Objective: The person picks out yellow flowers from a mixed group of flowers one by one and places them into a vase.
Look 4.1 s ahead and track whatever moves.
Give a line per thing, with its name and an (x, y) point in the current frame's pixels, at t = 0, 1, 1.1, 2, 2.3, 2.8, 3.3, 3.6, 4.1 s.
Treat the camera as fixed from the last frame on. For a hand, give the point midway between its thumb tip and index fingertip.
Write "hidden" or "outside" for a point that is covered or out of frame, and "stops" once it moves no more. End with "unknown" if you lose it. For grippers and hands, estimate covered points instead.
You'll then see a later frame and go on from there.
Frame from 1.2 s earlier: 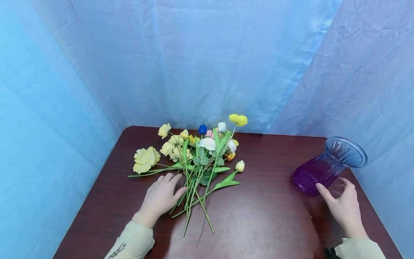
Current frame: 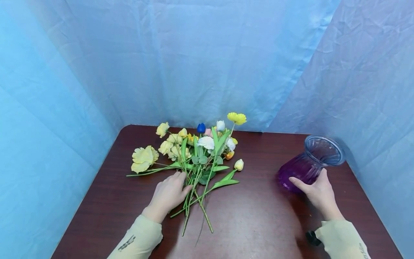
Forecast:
purple and blue glass vase: (307, 165) (297, 165) stops
white rose stem: (203, 159) (203, 159) (203, 158) (202, 155) (201, 151) (202, 152) (181, 144) (156, 139) (117, 148)
left hand: (190, 184) (196, 182) (196, 182) (194, 184) (195, 179) (188, 173) (171, 166) (151, 162) (117, 172)
right hand: (304, 172) (295, 171) stops

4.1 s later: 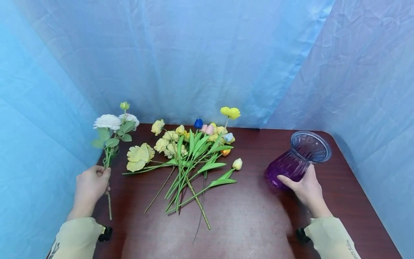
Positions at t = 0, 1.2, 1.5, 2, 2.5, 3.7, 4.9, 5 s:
white rose stem: (111, 146) (107, 157) stops
pale yellow tulip: (217, 183) (217, 183) (217, 183) (217, 183) (216, 182) (209, 161) (193, 166) (193, 166)
left hand: (111, 171) (115, 170) (150, 165) (200, 188) (204, 193) (205, 182) (206, 178) (206, 177)
right hand: (292, 168) (292, 168) (293, 168) (292, 168) (292, 168) (290, 170) (289, 187) (288, 188)

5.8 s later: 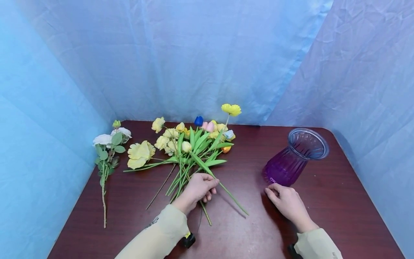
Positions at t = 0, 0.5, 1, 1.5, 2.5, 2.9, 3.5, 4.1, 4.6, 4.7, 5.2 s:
pale yellow tulip: (209, 172) (211, 173) (211, 173) (211, 173) (223, 150) (243, 118) (268, 114) (312, 111) (307, 127) (298, 138) (298, 138)
left hand: (220, 183) (206, 179) (172, 178) (164, 183) stops
right hand: (267, 190) (259, 188) (241, 183) (232, 185) (252, 157) (273, 136) (289, 131) (308, 135) (315, 136) (319, 137) (327, 136)

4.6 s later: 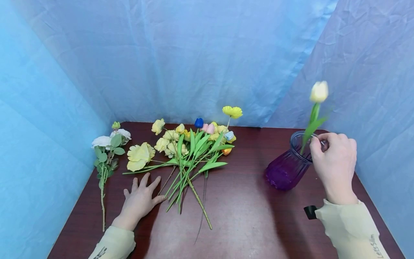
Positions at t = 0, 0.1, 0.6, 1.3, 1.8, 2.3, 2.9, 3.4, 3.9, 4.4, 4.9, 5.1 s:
pale yellow tulip: (310, 130) (300, 140) stops
bright yellow poppy: (232, 112) (232, 112) (232, 112) (232, 112) (232, 112) (232, 112) (232, 112) (231, 113) (238, 108) (241, 112) stops
right hand: (318, 139) (321, 140) (330, 139) (313, 156) (296, 179) (262, 188) (219, 164) (210, 158) (222, 155) (208, 176) (200, 185) (205, 182)

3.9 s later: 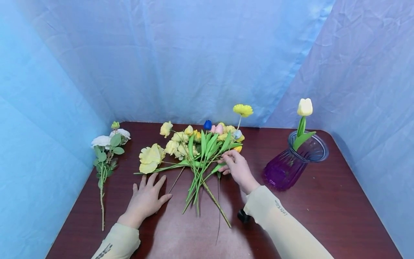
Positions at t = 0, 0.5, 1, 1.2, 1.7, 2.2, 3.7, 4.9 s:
pink tulip: (205, 149) (205, 149) (204, 149) (208, 150) (212, 142) (205, 149) (260, 159) (260, 159)
left hand: (169, 185) (172, 184) (175, 186) (176, 186) (174, 184) (192, 174) (195, 174) (199, 173)
right hand: (224, 156) (210, 176) (202, 185) (207, 183) (215, 178) (214, 185) (276, 193) (293, 166)

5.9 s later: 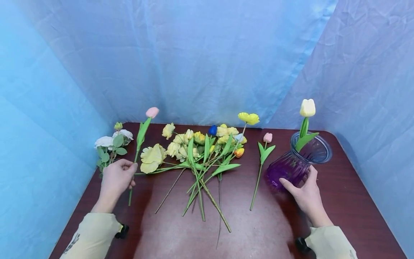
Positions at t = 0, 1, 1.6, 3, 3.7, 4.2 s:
pink tulip: (139, 144) (136, 164) (139, 159) stops
dark blue tulip: (206, 154) (206, 154) (206, 154) (194, 140) (163, 142) (129, 156)
left hand: (137, 165) (126, 168) (184, 159) (193, 160) (162, 158) (125, 175)

